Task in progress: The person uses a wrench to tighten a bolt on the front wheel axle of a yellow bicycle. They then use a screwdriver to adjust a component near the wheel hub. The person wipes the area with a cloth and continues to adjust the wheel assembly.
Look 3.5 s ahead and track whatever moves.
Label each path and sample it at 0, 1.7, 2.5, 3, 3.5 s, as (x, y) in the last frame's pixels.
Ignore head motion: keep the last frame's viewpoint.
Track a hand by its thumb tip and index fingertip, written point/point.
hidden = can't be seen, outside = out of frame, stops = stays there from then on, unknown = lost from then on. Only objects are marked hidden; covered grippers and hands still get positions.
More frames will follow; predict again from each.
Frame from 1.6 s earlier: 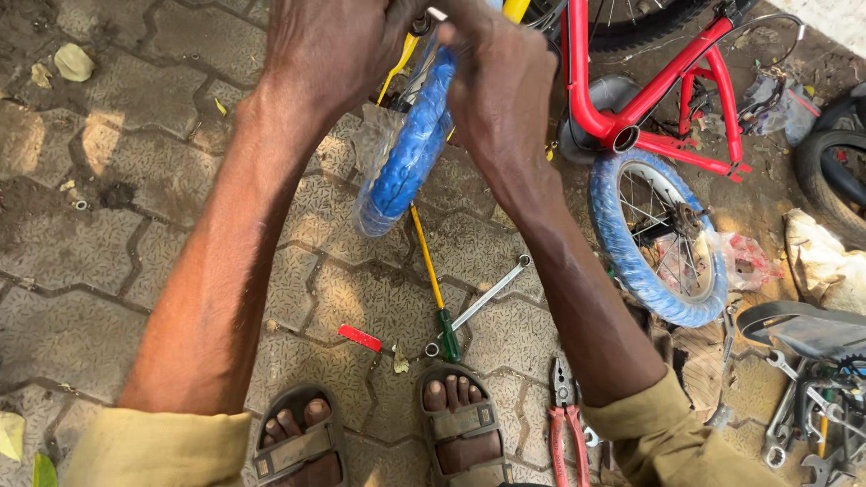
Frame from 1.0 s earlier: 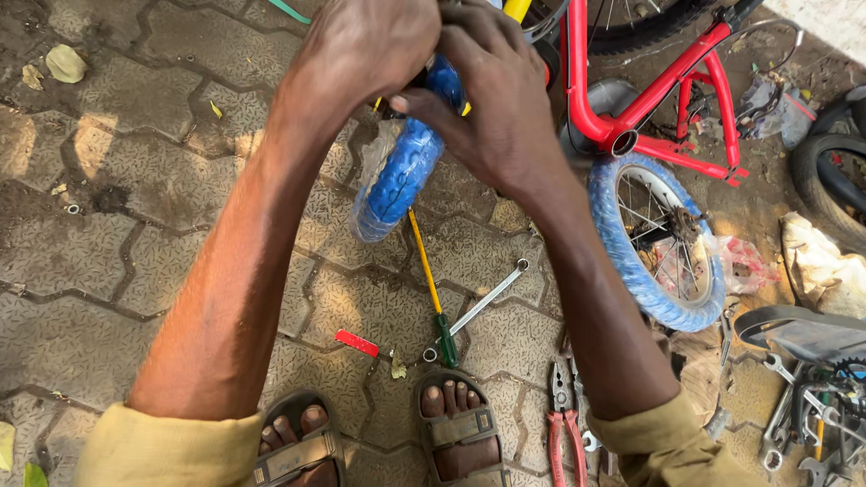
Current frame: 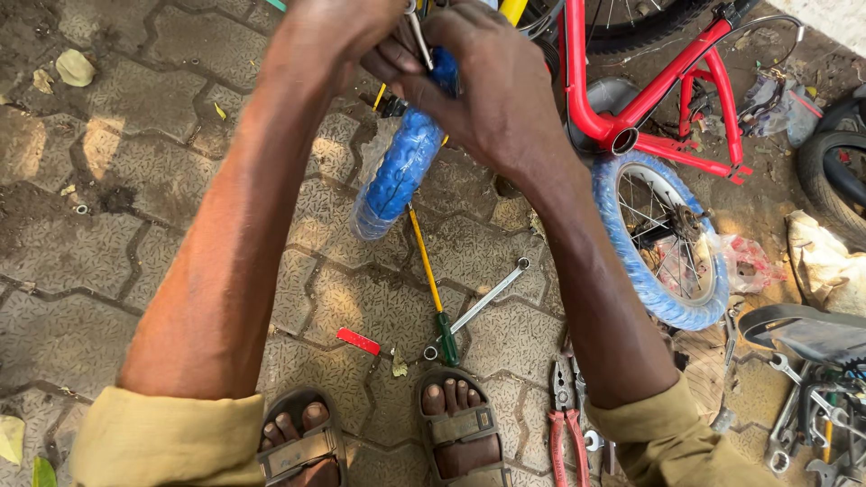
metal T-handle socket wrench: (418, 32) hidden (446, 5) (434, 32) hidden
left hand: outside/(419, 1) outside/(436, 17) outside outside outside/(405, 8)
right hand: (406, 85)/(429, 45) (440, 61)/outside (483, 0)/outside (442, 57)/(439, 24) unknown

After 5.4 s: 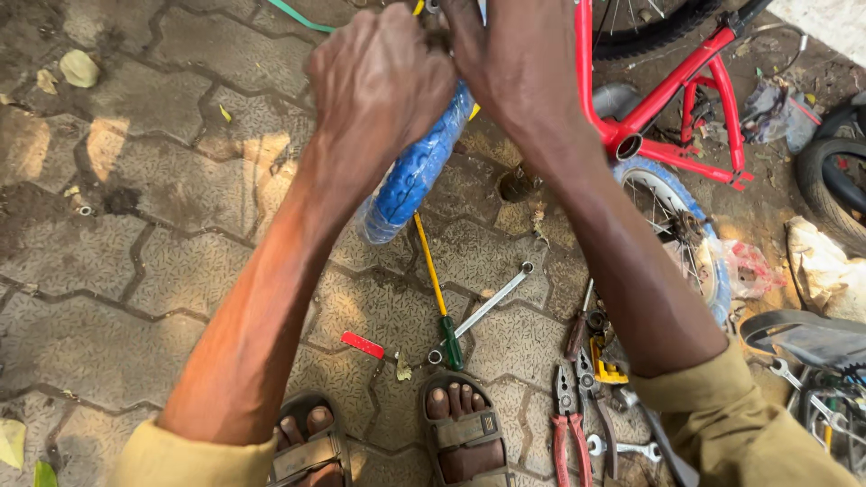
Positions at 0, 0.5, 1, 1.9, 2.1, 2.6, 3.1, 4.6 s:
metal T-handle socket wrench: (433, 7) (438, 11) (444, 15) (429, 18) (418, 16) (385, 31) outside outside
yellow bicycle with blue front tire: (424, 149) (421, 147) (420, 138) (414, 139) (418, 137) (424, 132) stops
left hand: (422, 37)/(406, 73) (426, 146)/(408, 133) (420, 34)/(444, 11) (421, 11)/(418, 14) (422, 19)/(418, 22) (437, 29)/(418, 11) (426, 22)/(417, 10) (415, 13)/(414, 9)

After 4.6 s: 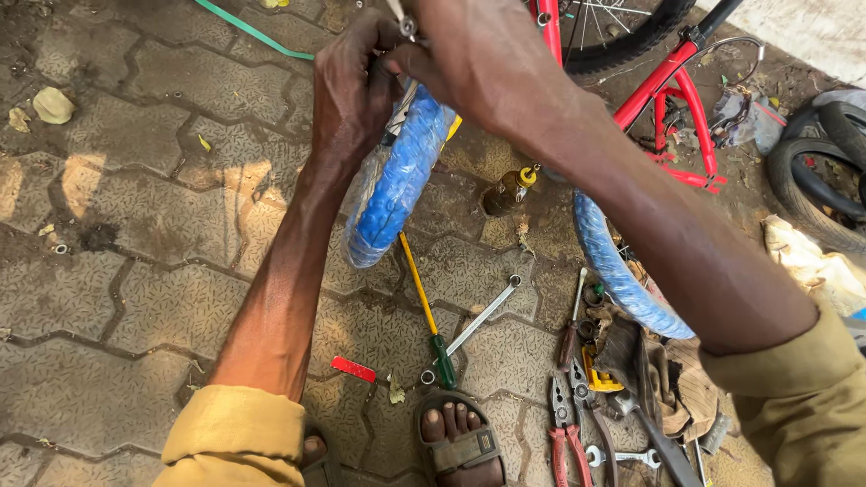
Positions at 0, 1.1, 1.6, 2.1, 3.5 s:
metal T-handle socket wrench: (405, 24) hidden (369, 98) hidden (456, 290)
yellow bicycle with blue front tire: (410, 160) (409, 156) (411, 164) (424, 143) (427, 148)
left hand: (396, 47)/(395, 43) (402, 44)/(400, 49) (396, 38)/(388, 36) (408, 71)/(395, 51) (408, 54)/(394, 53)
right hand: (409, 61)/(424, 26) (402, 42)/(390, 54) (377, 61)/(367, 58) outside/(557, 8) (456, 306)/(459, 295)

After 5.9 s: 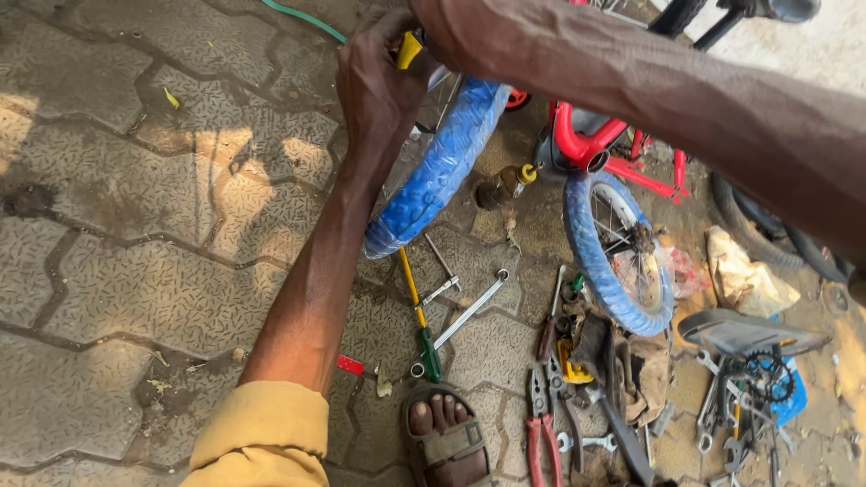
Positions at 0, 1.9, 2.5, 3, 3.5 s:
black brake arm: hidden (434, 34) (439, 33) (448, 28) (451, 15)
yellow bicycle with blue front tire: (436, 152) (434, 138) (444, 139) (458, 125) (456, 134)
left hand: (446, 46)/(426, 29) (292, 150)/(306, 160) (417, 75)/(404, 56) (417, 84)/(407, 62) (432, 15)/(436, 7)
right hand: (435, 43)/(465, 26) (448, 49)/(433, 15) (460, 59)/(443, 28) (443, 41)/(434, 17) outside

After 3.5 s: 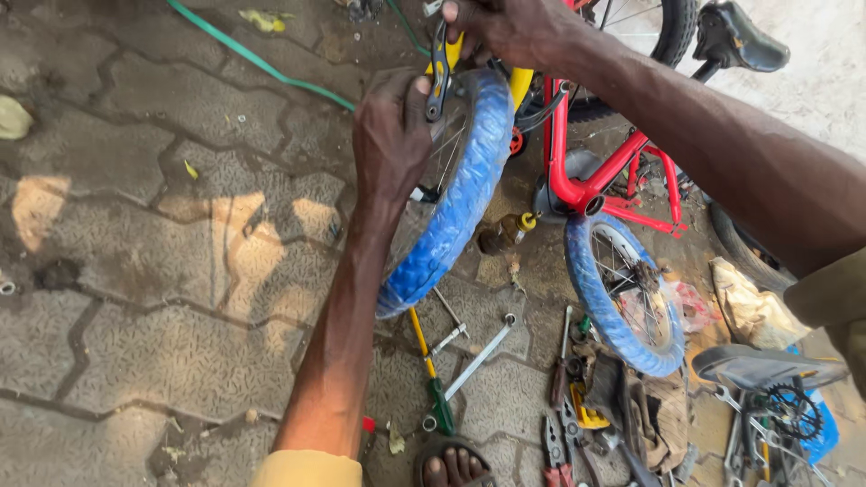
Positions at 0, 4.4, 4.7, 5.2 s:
black brake arm: (438, 74) (434, 86) (425, 99) (436, 85)
yellow bicycle with blue front tire: (449, 183) (430, 187) (442, 189) (446, 183)
left hand: (420, 81)/(424, 72) (402, 123)/(392, 112) (414, 130)/(397, 131) (411, 129)/(407, 128)
right hand: (452, 11)/(454, 23) (479, 75)/(464, 67) (447, 116)/(411, 93) (455, 110)/(443, 88)

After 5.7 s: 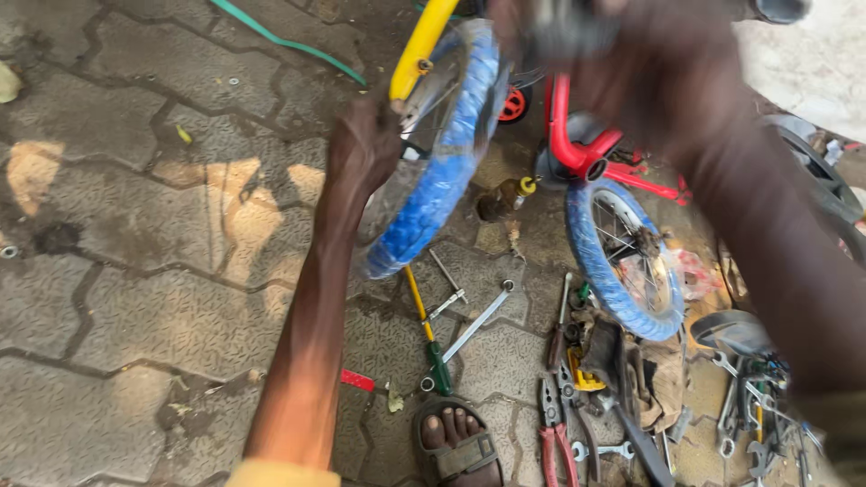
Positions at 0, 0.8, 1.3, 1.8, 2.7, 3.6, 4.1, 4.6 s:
yellow screwdriver with green handle: (426, 325) (426, 325) (426, 325) (426, 325) (426, 325) (499, 340) (575, 282) (553, 294)
brown cloth rag: (649, 379) (638, 355) (633, 344) (698, 356) (588, 236) (560, 335) stops
black brake arm: (562, 30) (549, 184) (539, 192) (538, 182) (560, 181) (484, 176) (456, 170) (457, 169)
yellow bicycle with blue front tire: (433, 149) (414, 151) stops
left hand: (403, 87)/(398, 77) (580, 188)/(565, 183) (556, 205)/(547, 184) (546, 196)/(540, 166) (542, 200)/(544, 155) (500, 185)/(491, 148) (482, 168)/(467, 149) (483, 163)/(467, 144)
right hand: (561, 86)/(535, 35) (589, 175)/(570, 175) (640, 330)/(668, 337) (728, 318)/(745, 304) (579, 171)/(550, 169) (485, 335)/(460, 302) (608, 385)/(602, 339) (600, 369)/(569, 340)

